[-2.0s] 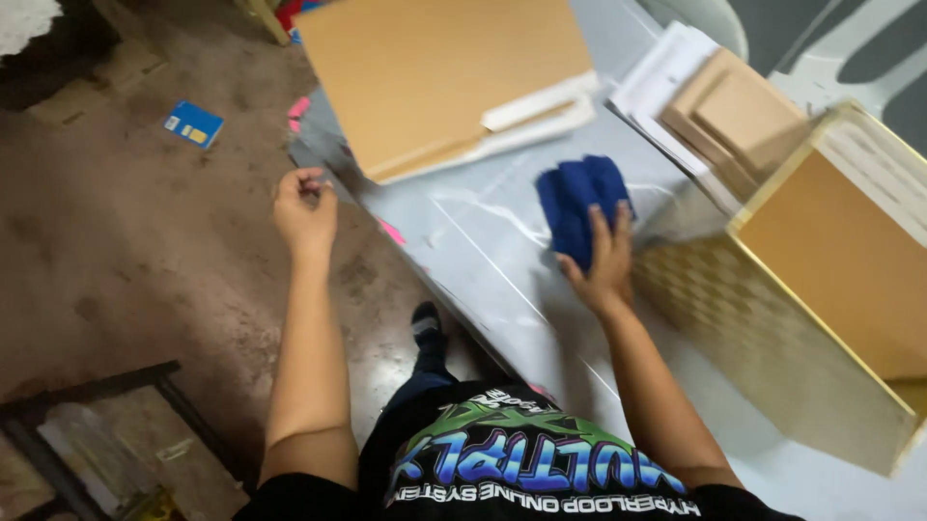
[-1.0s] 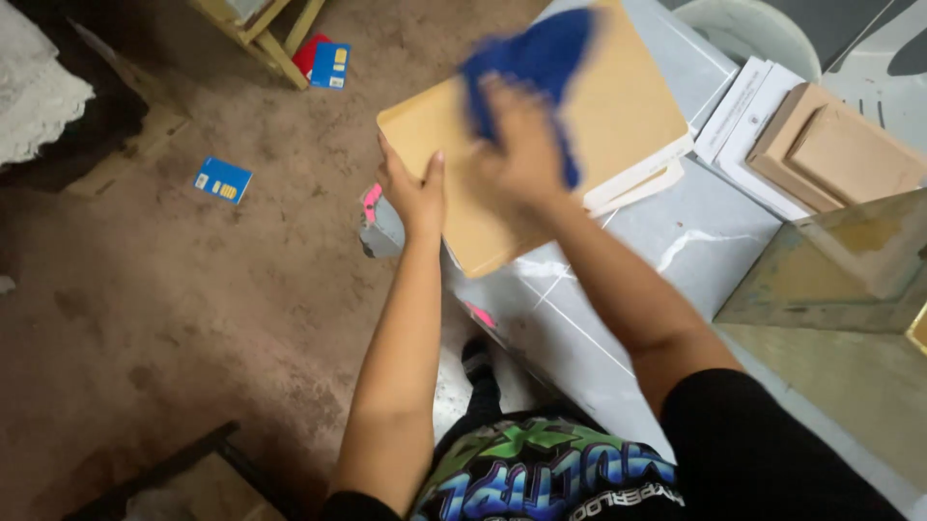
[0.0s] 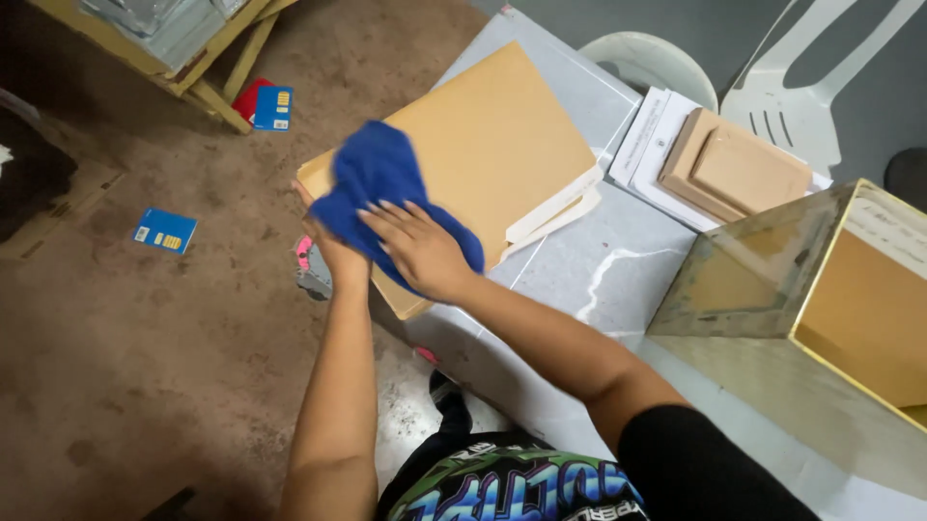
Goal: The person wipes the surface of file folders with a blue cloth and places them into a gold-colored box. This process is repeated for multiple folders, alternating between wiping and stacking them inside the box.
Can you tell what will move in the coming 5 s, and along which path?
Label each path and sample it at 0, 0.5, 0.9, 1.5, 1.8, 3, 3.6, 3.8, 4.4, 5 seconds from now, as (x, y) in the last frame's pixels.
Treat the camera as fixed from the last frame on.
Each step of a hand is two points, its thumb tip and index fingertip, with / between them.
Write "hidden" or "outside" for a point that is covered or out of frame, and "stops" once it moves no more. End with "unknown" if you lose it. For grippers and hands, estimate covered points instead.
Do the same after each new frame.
blue cloth: (384, 195) (470, 110) (437, 164) (623, 210) (643, 245) (675, 248) (662, 243) (683, 262) (675, 219) (510, 156)
brown file folder: (456, 174) (452, 187) (459, 183) (490, 230) (515, 245) (517, 251) (519, 244) (523, 255) (576, 230) (495, 233)
left hand: (368, 207)/(301, 184) (376, 205)/(309, 187) (364, 223)/(329, 178) (433, 274)/(391, 213) (446, 301)/(396, 227) (414, 260)/(363, 235) (425, 238)/(389, 209) (397, 268)/(399, 255) (419, 244)/(438, 223) (393, 267)/(374, 260)
right hand: (389, 241)/(369, 217) (437, 156)/(461, 119) (436, 208)/(442, 176) (616, 209)/(648, 194) (636, 239)/(667, 227) (681, 248)/(689, 227) (673, 246)/(684, 233) (695, 265)/(700, 253) (736, 157)/(735, 118) (505, 183)/(521, 140)

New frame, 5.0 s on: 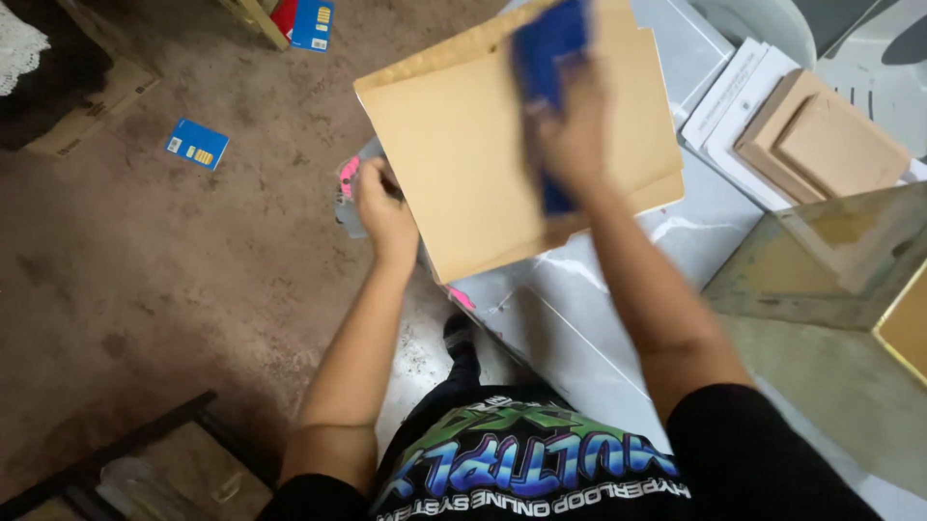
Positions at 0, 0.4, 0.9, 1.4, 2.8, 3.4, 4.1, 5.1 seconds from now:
blue cloth: (547, 80) (440, 133) (606, 65) (432, 184) hidden hidden (670, 132) (670, 132)
brown file folder: (521, 152) (526, 140) (514, 140) (527, 149) (800, 291) outside outside outside
left hand: (411, 179)/(393, 167) (395, 181)/(400, 164) (398, 179)/(398, 162) (395, 183)/(399, 170) (523, 174)/(533, 149) outside (922, 57)/outside outside
right hand: (537, 110)/(562, 63) (439, 160)/(438, 105) (604, 63)/(619, 27) (432, 228)/(435, 180) outside outside outside outside

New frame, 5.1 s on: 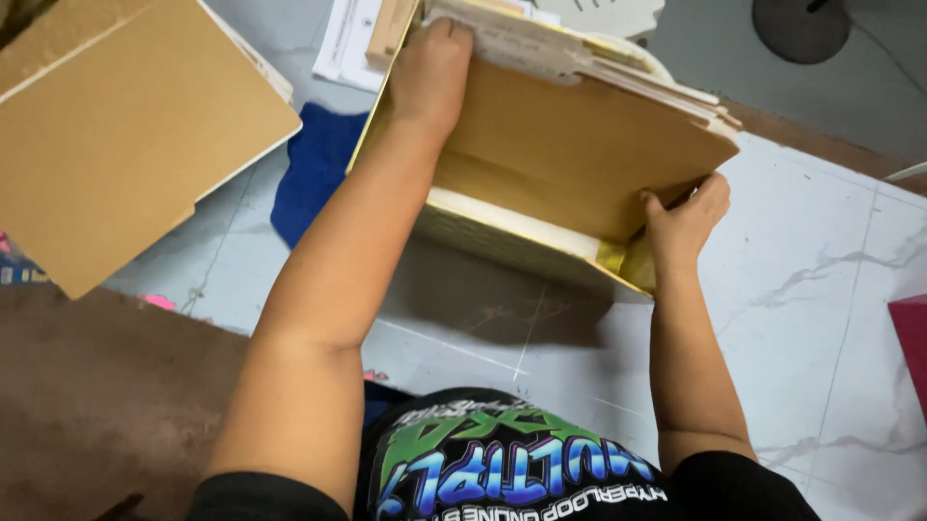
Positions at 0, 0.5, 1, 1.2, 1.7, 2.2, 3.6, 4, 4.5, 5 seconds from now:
blue cloth: (314, 171) (314, 171) (314, 171) (314, 171) (368, 277) (326, 190) (219, 184) (369, 224) (336, 204) (404, 197)
brown file folder: (558, 145) (498, 160) (284, 381) stops
brown file folder: (130, 142) (130, 142) (130, 142) (130, 142) (130, 142) (130, 142) (194, 248) (226, 231) (223, 221) (252, 232)
left hand: (450, 48)/(455, 41) (335, 40)/(332, 32) (85, 292)/(52, 290) (59, 306)/(19, 309) (123, 275)/(56, 238) (150, 285)/(77, 249) (111, 297)/(49, 268) (161, 278)/(66, 256) (175, 275)/(59, 256) (247, 343)/(153, 262)
right hand: (651, 193)/(693, 178) (697, 180)/(743, 160) (369, 326)/(377, 292) (316, 283)/(324, 233) (379, 288)/(384, 252) (349, 209)/(356, 155) (236, 204)/(232, 158) (369, 217)/(398, 189) (369, 191)/(364, 163) (422, 189)/(433, 166)

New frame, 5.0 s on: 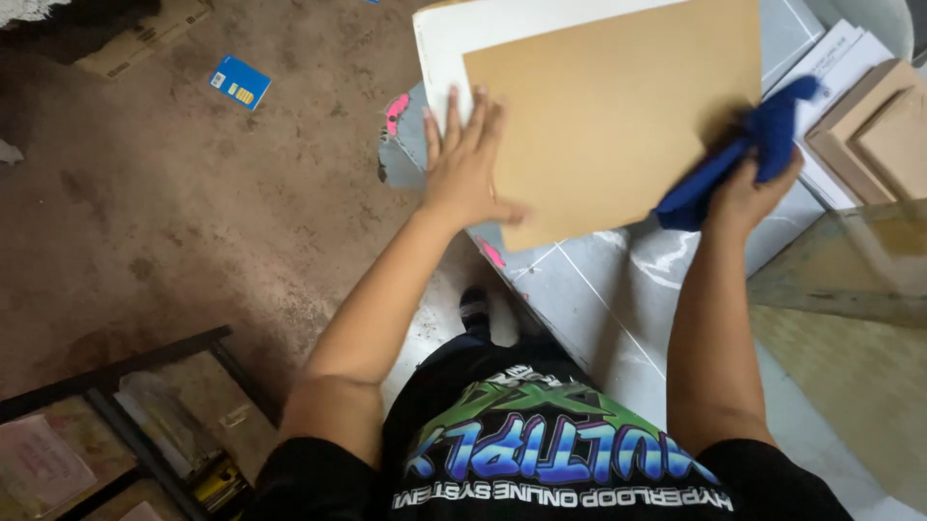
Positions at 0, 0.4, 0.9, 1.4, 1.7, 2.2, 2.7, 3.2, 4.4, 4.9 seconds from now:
blue cloth: (739, 156) (731, 186) (907, 85) (621, 62) (474, 80) (579, 29) (596, 96) (708, 252) stops
brown file folder: (616, 119) (626, 124) (626, 21) (574, 87) (581, 61) (580, 53) (578, 82) (613, 144) outside outside
left hand: (523, 223)/(501, 103) (515, 196)/(563, 177) outside (456, 92)/(457, 98) (450, 99)/(453, 108) (456, 93)/(455, 103) (451, 96)/(439, 106) (479, 117)/(468, 111) outside outside
right hand: (748, 157)/(781, 140) (755, 169)/(766, 156) outside (616, 85)/(630, 49) (480, 118)/(483, 67) (575, 68)/(596, 16) (591, 136)/(612, 93) (722, 171)/(818, 108) unknown

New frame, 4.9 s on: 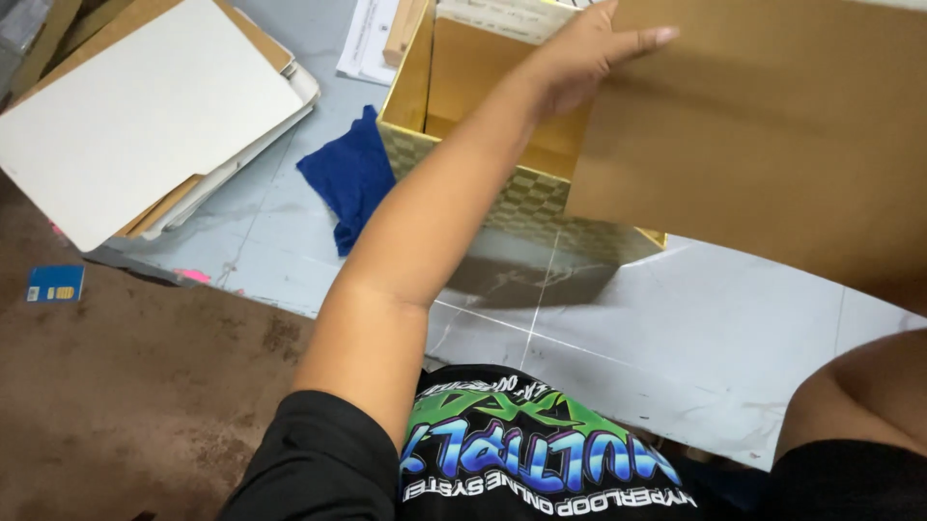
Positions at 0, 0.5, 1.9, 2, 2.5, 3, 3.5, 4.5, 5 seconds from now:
brown file folder: (768, 130) (683, 78) (582, 86) (581, 86) (588, 99) (591, 104) (598, 96) (606, 48) (454, 175)
left hand: (664, 42)/(676, 35) outside outside outside (471, 38)/outside (462, 39)/outside (469, 22)/outside (482, 21)/outside (472, 39)/outside

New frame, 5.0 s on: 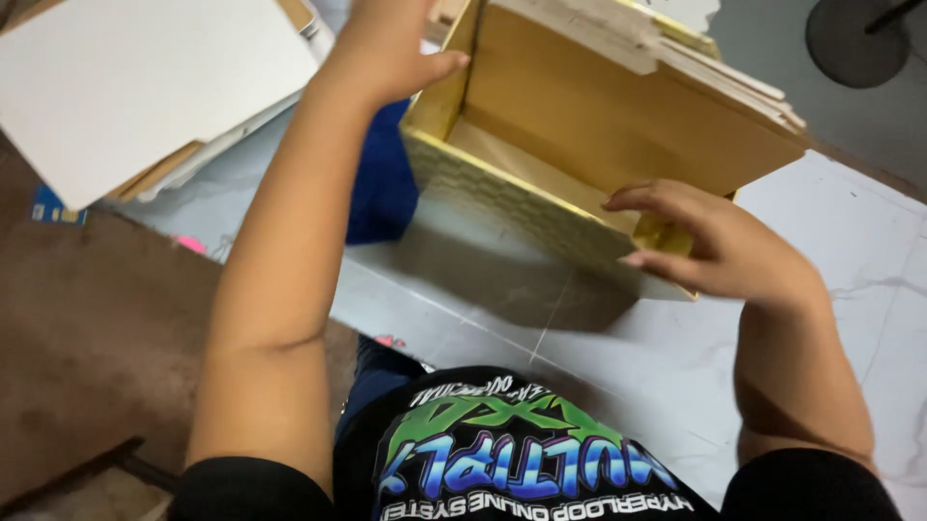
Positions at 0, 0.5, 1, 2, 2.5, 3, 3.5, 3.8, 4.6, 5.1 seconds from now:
blue cloth: (380, 181) (380, 181) (403, 202) (126, 117) (171, 125) (287, 100) (400, 156) (400, 114) (285, 58) (231, 42)
white file folder: (145, 80) (145, 80) (197, 121) (198, 130) (204, 128) (196, 121) (187, 144) (172, 123) (177, 111) (173, 115)
left hand: (451, 64)/outside (143, 196)/(90, 164) (110, 194)/(76, 192) (148, 230)/(125, 207) (145, 220)/(124, 199) (129, 216)/(117, 197) (121, 225)/(118, 209) (95, 191)/(110, 177) (154, 205)/(176, 177) (151, 216)/(169, 182)
right hand: (628, 261)/(609, 209) (357, 269)/(352, 221) (401, 226)/(400, 189) (125, 128)/(116, 95) (141, 140)/(148, 104) (272, 109)/(269, 81) (400, 122)/(412, 124) (398, 84)/(404, 82) (256, 36)/(255, 11) (203, 40)/(184, 11)

